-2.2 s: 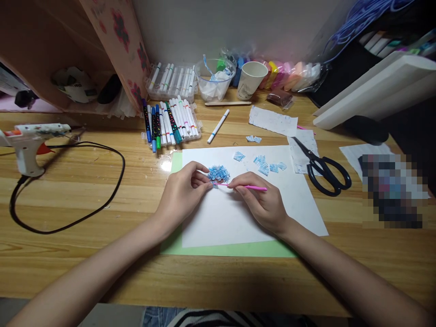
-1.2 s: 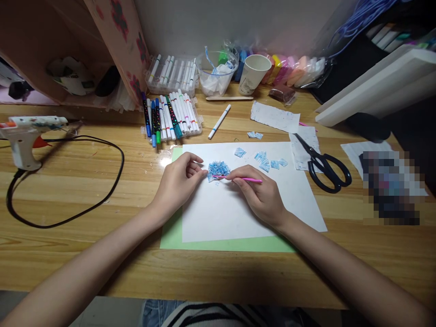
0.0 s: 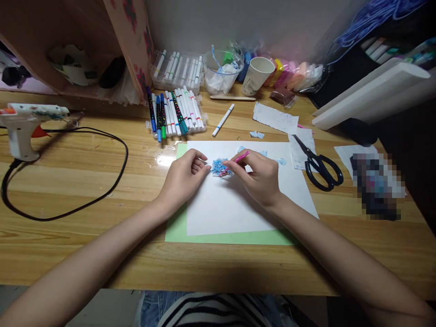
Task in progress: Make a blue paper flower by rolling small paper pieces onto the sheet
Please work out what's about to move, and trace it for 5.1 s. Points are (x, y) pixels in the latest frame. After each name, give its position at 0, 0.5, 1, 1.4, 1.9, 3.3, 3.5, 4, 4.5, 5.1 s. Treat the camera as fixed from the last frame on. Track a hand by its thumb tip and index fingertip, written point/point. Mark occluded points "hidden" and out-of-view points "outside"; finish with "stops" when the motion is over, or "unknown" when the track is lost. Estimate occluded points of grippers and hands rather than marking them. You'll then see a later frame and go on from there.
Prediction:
pink quilling tool: (237, 160) (236, 157) (235, 159) (229, 151) (236, 154) (228, 158) (227, 152) (257, 153) (285, 154) (286, 151)
left hand: (209, 167)/(207, 162) (210, 167)/(208, 164) (209, 167)/(209, 164) (210, 166)/(208, 164) (210, 163)/(209, 165) (208, 163)/(209, 166) (207, 162)/(209, 165) (212, 168)/(210, 169) (236, 144)/(232, 145) (246, 149)/(239, 151)
right hand: (225, 162)/(233, 171) (222, 160)/(229, 168) (220, 163)/(227, 170) (216, 157)/(224, 166) (223, 159)/(223, 166) (216, 162)/(223, 170) (215, 156)/(224, 166) (250, 153)/(244, 157) (282, 153)/(273, 153) (285, 149)/(274, 153)

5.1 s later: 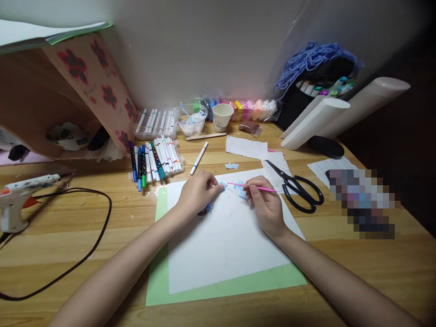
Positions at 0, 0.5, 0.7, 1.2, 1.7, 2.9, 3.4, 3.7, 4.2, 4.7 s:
pink quilling tool: (253, 187) (254, 187) (252, 189) (246, 187) (249, 183) (256, 186) (257, 185) (261, 181) (263, 183) (231, 207)
small blue paper piece: (223, 186) (213, 187) (206, 203) (217, 197) (228, 192) (234, 197) (232, 200) (232, 199) (211, 210) (214, 234)
left hand: (221, 186)/(216, 188) (213, 186)/(211, 192) (205, 203)/(203, 208) (218, 188)/(216, 187) (229, 193)/(224, 193) (235, 196)/(231, 200) (229, 196)/(230, 200) (225, 197)/(225, 201) (206, 210)/(207, 214) (209, 233)/(210, 236)
right hand: (251, 185)/(244, 189) (253, 186)/(244, 190) (249, 187)/(241, 190) (244, 188)/(235, 187) (231, 196)/(236, 195) (237, 200)/(241, 203) (237, 199)/(241, 200) (240, 194)/(246, 194) (242, 193)/(245, 187) (215, 232)/(226, 229)

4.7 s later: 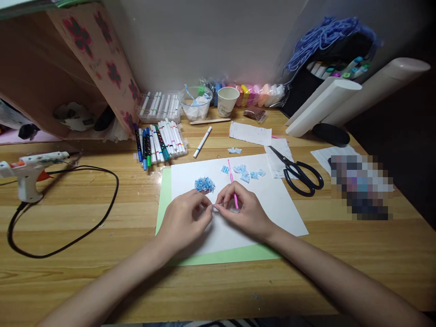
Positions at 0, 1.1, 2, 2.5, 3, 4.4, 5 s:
pink quilling tool: (232, 184) (239, 195) (231, 197) (229, 198) (229, 198) (220, 177) (218, 178)
small blue paper piece: (215, 208) (213, 194) (207, 193) (205, 193) (206, 191) hidden hidden
left hand: (210, 208)/(211, 211) (205, 196)/(207, 199) (202, 193)/(203, 195) (201, 195)/(202, 196) (190, 185)/(191, 184) (185, 181)/(191, 167) (185, 182)/(191, 167)
right hand: (216, 207)/(226, 204) (241, 191)/(232, 202) (229, 193)/(225, 205) (228, 194)/(224, 205) (228, 192)/(223, 204) (212, 179)/(212, 186) (211, 181)/(212, 186)

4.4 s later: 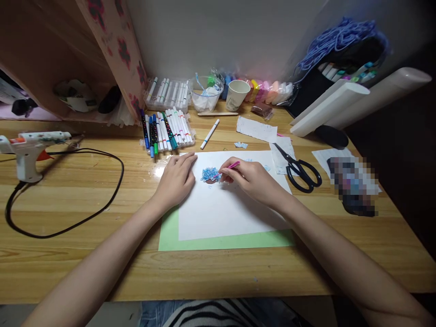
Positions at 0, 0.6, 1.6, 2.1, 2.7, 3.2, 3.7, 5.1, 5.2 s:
pink quilling tool: (230, 167) (228, 169) (230, 171) (264, 155) (244, 163) (232, 172) (238, 166) (229, 170) (228, 169)
small blue paper piece: (233, 162) (233, 162) (233, 162) (233, 162) (228, 170) (217, 183) (230, 175) (222, 194) (220, 193)
left hand: (192, 171)/(198, 158) (192, 171)/(198, 158) (191, 171)/(199, 158) (191, 171)/(198, 158) (204, 180)/(206, 176) (212, 186)/(212, 191) (205, 185)/(207, 193) (216, 194)/(215, 197) (215, 193)/(215, 196)
right hand: (223, 169)/(222, 176) (221, 171)/(220, 177) (221, 172)/(221, 178) (257, 156)/(247, 153) (231, 170)/(234, 169) (223, 185)/(223, 184) (236, 176)/(233, 172) (224, 192)/(226, 191) (224, 191)/(225, 191)

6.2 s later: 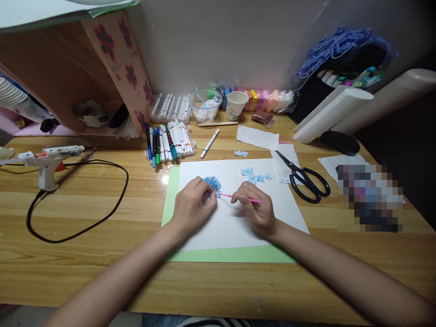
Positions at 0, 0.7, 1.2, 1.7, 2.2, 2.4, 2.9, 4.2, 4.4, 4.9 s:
pink quilling tool: (240, 198) (237, 195) (236, 195) (238, 191) (236, 190) (235, 191) (234, 187) (264, 196) (251, 194) (254, 190)
small blue paper piece: hidden hidden hidden hidden hidden hidden hidden (218, 191) (223, 199) (225, 200)
left hand: (211, 193)/(212, 195) (214, 194)/(214, 197) (214, 192)/(214, 193) (191, 178)/(194, 185) (193, 180)/(194, 187) (193, 180)/(194, 187) (196, 182)/(197, 188) (214, 191)/(212, 198) (221, 199)/(219, 206) (223, 205)/(222, 210)
right hand: (241, 196)/(232, 205) (236, 194)/(229, 203) (235, 193)/(228, 201) (237, 188)/(230, 196) (235, 188)/(230, 193) (230, 188)/(227, 193) (227, 187)/(225, 192) (259, 194)/(248, 198) (229, 209)/(231, 202) (233, 202)/(240, 201)

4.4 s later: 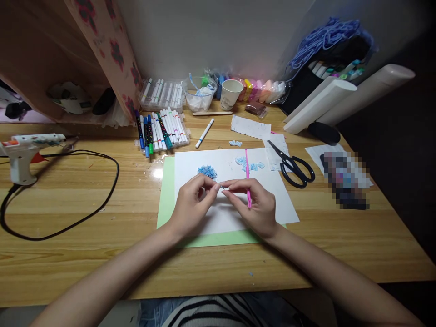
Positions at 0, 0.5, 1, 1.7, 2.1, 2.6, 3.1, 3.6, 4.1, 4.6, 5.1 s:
pink quilling tool: (248, 180) (251, 176) (284, 154) (239, 185) (235, 184) (235, 181) (232, 172) (235, 169) (229, 177) (231, 176) (230, 168)
small blue paper piece: (221, 186) (223, 187) (222, 193) (213, 181) (213, 179) (213, 178) (212, 178) (212, 178) hidden hidden hidden
left hand: (219, 186)/(217, 193) (221, 192)/(220, 196) (214, 193)/(215, 197) (207, 181)/(206, 185) (208, 181)/(207, 185) (183, 167)/(182, 170) stops
right hand: (227, 195)/(229, 188) (231, 188)/(237, 188) (266, 159)/(262, 152) (237, 182)/(229, 194) (233, 183)/(226, 193) (234, 180)/(231, 184) (227, 171)/(224, 174) (231, 164)/(230, 171) (225, 178)/(221, 180) (226, 175)/(223, 178) (225, 165)/(223, 174)

